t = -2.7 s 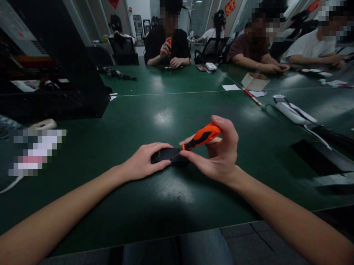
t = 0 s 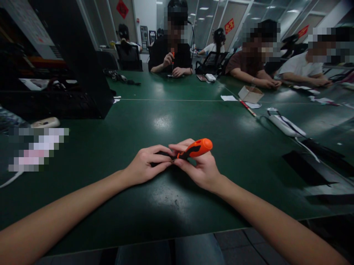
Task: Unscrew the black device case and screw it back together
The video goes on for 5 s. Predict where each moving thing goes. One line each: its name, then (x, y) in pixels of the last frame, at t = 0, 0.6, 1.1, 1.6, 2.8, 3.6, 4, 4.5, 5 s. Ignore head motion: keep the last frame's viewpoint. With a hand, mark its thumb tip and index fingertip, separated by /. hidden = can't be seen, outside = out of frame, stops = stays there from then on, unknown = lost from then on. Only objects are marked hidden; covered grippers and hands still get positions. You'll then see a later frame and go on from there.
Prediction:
orange and black screwdriver: (194, 149) (196, 148) (227, 131) (216, 134) (216, 131) (193, 140) (202, 131) (200, 133) (213, 130)
black device case with green circuit board: (168, 159) (171, 160) (172, 163) stops
flat black case lid: (166, 154) (169, 155) (171, 157) stops
left hand: (170, 163)/(176, 164) (169, 163)/(175, 164) (171, 164)/(176, 151) (172, 165)/(176, 153) stops
right hand: (175, 163)/(168, 150) (180, 161)/(174, 147) (210, 130)/(210, 137) (203, 131)/(204, 140) (206, 126)/(205, 138) (187, 132)/(192, 130) (196, 126)/(205, 117) (196, 127)/(204, 119) (206, 126)/(225, 110)

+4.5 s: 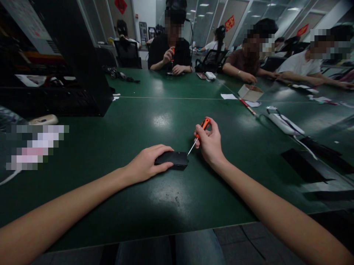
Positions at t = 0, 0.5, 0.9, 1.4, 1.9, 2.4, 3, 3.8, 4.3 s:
orange and black screwdriver: (201, 131) (214, 128) (207, 132) (192, 136) (198, 131) (188, 136) (183, 141) (187, 146) (191, 145)
right hand: (196, 125)/(205, 118) (207, 124)/(226, 108) (203, 131)/(218, 113) (188, 130)/(192, 126) (195, 126)/(203, 118) (187, 130)/(192, 125) (184, 133)/(189, 133) (183, 142)/(187, 151) (186, 143)/(192, 149)

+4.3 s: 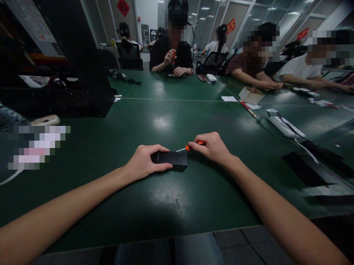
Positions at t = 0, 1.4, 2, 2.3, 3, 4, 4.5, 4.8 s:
orange and black screwdriver: (191, 146) (192, 140) (178, 144) stops
black device case with green circuit board: (171, 163) (170, 160) (167, 159) (166, 161) (270, 127) (269, 135) stops
flat black case lid: (170, 158) (170, 155) (162, 133) (161, 132) (159, 140) (163, 146) (275, 129) (275, 128)
left hand: (171, 166)/(169, 153) (171, 163)/(168, 149) (158, 137)/(161, 140) (156, 133)/(160, 146) (159, 141)/(158, 131) (162, 143)/(166, 137) (162, 141)/(165, 139) (162, 141)/(166, 141)
right hand: (186, 144)/(193, 150) (191, 134)/(199, 145) (181, 147)/(179, 144) (167, 171)/(161, 156) (260, 128)/(271, 124) (174, 150)/(167, 143) (263, 129)/(268, 126) (267, 132)/(272, 128)

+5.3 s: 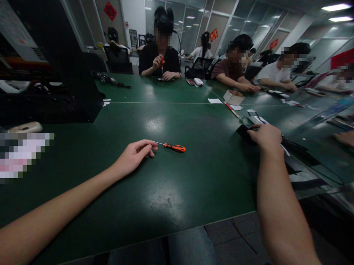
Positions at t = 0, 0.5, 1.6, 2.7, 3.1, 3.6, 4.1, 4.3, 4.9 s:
orange and black screwdriver: (172, 146) (172, 146) (172, 146) (194, 128) (193, 137) (190, 137) (187, 130) stops
black device case: (291, 166) (291, 166) (278, 164) (157, 164) stops
left hand: (153, 146)/(158, 146) (154, 147)/(158, 149) (155, 149)/(159, 152) (162, 172)/(168, 158) (162, 172)/(168, 157) (162, 173)/(168, 158) (162, 172)/(168, 157) (162, 172)/(168, 157) (161, 175)/(168, 157)
right hand: (247, 130)/(250, 128) (243, 132)/(251, 123) (274, 169)/(284, 166) (189, 129)/(194, 117) (191, 139)/(199, 121) (176, 147)/(191, 118) (179, 142)/(189, 111) (177, 143)/(190, 114) (178, 142)/(192, 116)

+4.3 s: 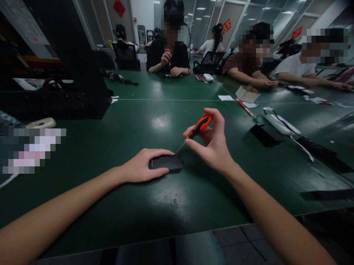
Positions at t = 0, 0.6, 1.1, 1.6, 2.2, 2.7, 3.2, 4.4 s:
orange and black screwdriver: (197, 128) (198, 129) (197, 129) (198, 129) (188, 146) (189, 140) stops
right hand: (186, 142)/(201, 110) (187, 141)/(203, 113) (186, 141)/(203, 108) (187, 142)/(205, 108) (179, 161)/(201, 129) (178, 157)/(195, 122) (180, 155)/(194, 122) (179, 156)/(194, 119)

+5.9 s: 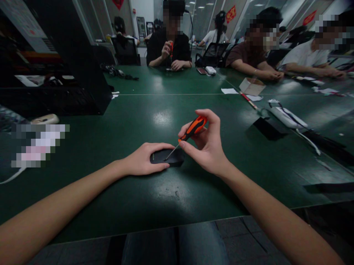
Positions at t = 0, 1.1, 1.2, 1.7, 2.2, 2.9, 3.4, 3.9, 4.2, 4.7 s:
orange and black screwdriver: (190, 131) (190, 132) (189, 131) (188, 131) (190, 130) (199, 131) (214, 125) (211, 127) (208, 126) (189, 135)
right hand: (180, 145)/(194, 112) (178, 148)/(193, 112) (179, 147)/(192, 111) (180, 147)/(192, 111) (180, 144)/(193, 112) (188, 139)/(205, 114) (206, 126)/(222, 108) (203, 128)/(219, 110) (200, 127)/(215, 111) (185, 129)/(193, 122)

